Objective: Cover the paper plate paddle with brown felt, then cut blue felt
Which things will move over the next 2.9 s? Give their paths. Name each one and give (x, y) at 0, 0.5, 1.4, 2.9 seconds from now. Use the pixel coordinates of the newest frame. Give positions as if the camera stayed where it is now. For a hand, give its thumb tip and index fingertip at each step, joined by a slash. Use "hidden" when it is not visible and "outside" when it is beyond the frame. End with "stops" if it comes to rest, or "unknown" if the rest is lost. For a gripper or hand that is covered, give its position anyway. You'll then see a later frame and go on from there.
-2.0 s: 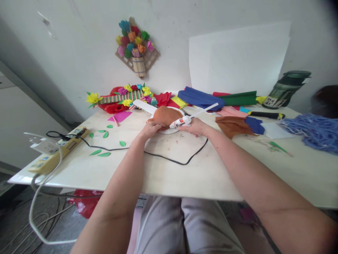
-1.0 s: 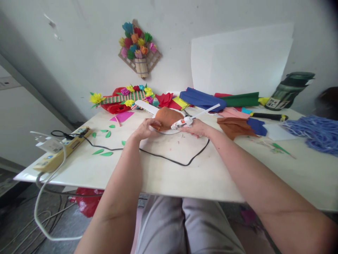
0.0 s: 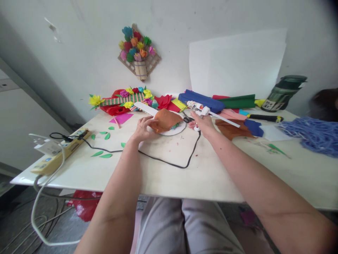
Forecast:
white hot glue gun: (199, 109) (196, 113) (206, 110) (202, 115)
left hand: (156, 133)/(158, 123) (154, 134)/(159, 122) (169, 121)/(169, 119) (180, 118)/(179, 119)
right hand: (190, 112)/(191, 116) (189, 114)/(189, 119) (198, 111)/(198, 116) (193, 121)/(197, 124)

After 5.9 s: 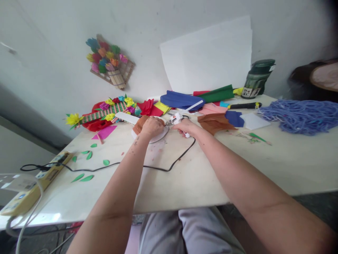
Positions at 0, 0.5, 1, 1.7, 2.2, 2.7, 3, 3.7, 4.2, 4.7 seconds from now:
white hot glue gun: (177, 119) (178, 117) (175, 118) (175, 116) (175, 116) (181, 113) (181, 113) (172, 118) (166, 128) (165, 130)
left hand: (161, 126)/(162, 128) (159, 124)/(164, 126) (134, 127)/(138, 122) (125, 131)/(126, 130) (136, 134)/(129, 128) (142, 137)/(132, 130) (147, 148)/(146, 133) (147, 134)/(144, 138) (147, 132)/(145, 135) (148, 131)/(145, 135)
right hand: (172, 129)/(176, 129) (173, 126)/(177, 128) (171, 128)/(175, 129) (166, 120)/(169, 124) (166, 118)/(168, 123) (172, 115)/(172, 119) (173, 116)/(173, 120) (166, 126)/(170, 128) (166, 138)/(169, 137) (165, 139)/(166, 135)

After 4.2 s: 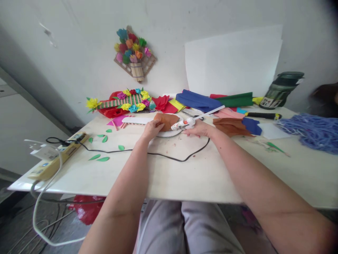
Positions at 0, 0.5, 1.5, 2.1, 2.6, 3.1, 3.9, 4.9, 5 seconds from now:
white hot glue gun: (184, 123) (182, 125) (184, 125) (186, 123) (186, 124) (191, 119) (183, 124) (190, 120) (188, 120)
left hand: (163, 125)/(160, 128) (164, 124)/(161, 128) (164, 126)/(161, 128) (164, 125)/(162, 127) (163, 125)/(159, 129) (166, 131)/(163, 130) (166, 136)/(165, 136) (167, 138)/(165, 136) (165, 127)/(163, 134)
right hand: (182, 133)/(185, 133) (181, 134)/(182, 131) (183, 135)/(185, 132) (185, 133)/(187, 131) (185, 134)/(185, 130) (188, 129)/(193, 130) (181, 134)/(185, 133) (187, 129)/(193, 131) (185, 131)/(190, 131)

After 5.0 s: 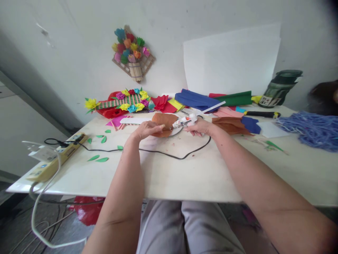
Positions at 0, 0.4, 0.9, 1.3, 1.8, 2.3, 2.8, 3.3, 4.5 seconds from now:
white hot glue gun: (186, 120) (181, 123) (178, 124) (181, 123) (186, 122) (189, 118) (189, 117) (193, 113) (196, 113)
left hand: (163, 126)/(162, 134) (164, 134)/(161, 119) (164, 135)/(161, 118) (164, 135)/(161, 118) (164, 135)/(161, 119) (160, 132)/(161, 119) (165, 131)/(161, 130) (154, 121)/(151, 124) unknown
right hand: (184, 130)/(189, 131) (179, 132)/(181, 132) (176, 133)/(178, 133) (180, 134)/(184, 132) (185, 132)/(191, 132) (186, 129)/(192, 129) (184, 127)/(190, 128) (186, 123)/(191, 125) (191, 120)/(194, 123)

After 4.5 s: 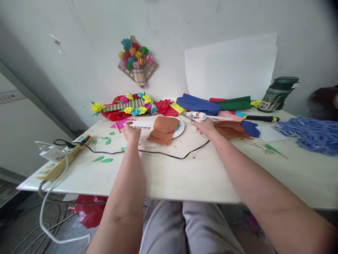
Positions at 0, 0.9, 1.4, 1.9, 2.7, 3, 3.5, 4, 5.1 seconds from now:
white paper plate paddle with brown felt: hidden (165, 128) (165, 127) (169, 124) (171, 119) (160, 113) (141, 98) (136, 104) (142, 109)
white hot glue gun: (197, 116) (198, 116) (197, 117) (193, 117) (194, 115) (199, 111) (172, 118) (151, 126) (147, 132)
right hand: (192, 123)/(195, 126) (193, 121)/(196, 124) (193, 122)/(196, 123) (188, 124)/(189, 123) (187, 122)/(190, 119) (190, 115)/(192, 116) (173, 127)/(170, 120) (152, 129)/(152, 127) (182, 125)/(180, 123)

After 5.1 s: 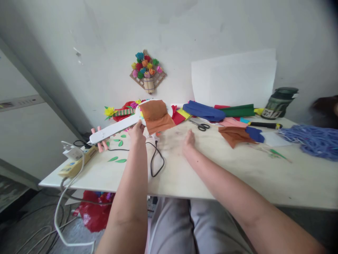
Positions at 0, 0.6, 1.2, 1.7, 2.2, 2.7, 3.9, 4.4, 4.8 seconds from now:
white paper plate paddle with brown felt: (155, 114) (175, 113) (181, 115) (192, 115) (191, 116) (195, 120) (192, 122) stops
brown felt scrap: (236, 136) (236, 136) (236, 136) (236, 136) (243, 134) (254, 135) (261, 141) stops
left hand: (141, 120)/(138, 119) (163, 122)/(161, 121) (169, 123)/(166, 122) (179, 123)/(175, 122) (178, 124)/(174, 123) (181, 126)/(176, 127) (179, 127)/(177, 130) (180, 127)/(179, 131) unknown
right hand: (191, 129)/(188, 127) (179, 146)/(178, 139) (174, 132)/(176, 120) (204, 142)/(212, 135) (209, 137)/(212, 130) (221, 136)/(231, 133) (207, 124)/(210, 130) (208, 125)/(209, 131) (205, 126)/(207, 132)

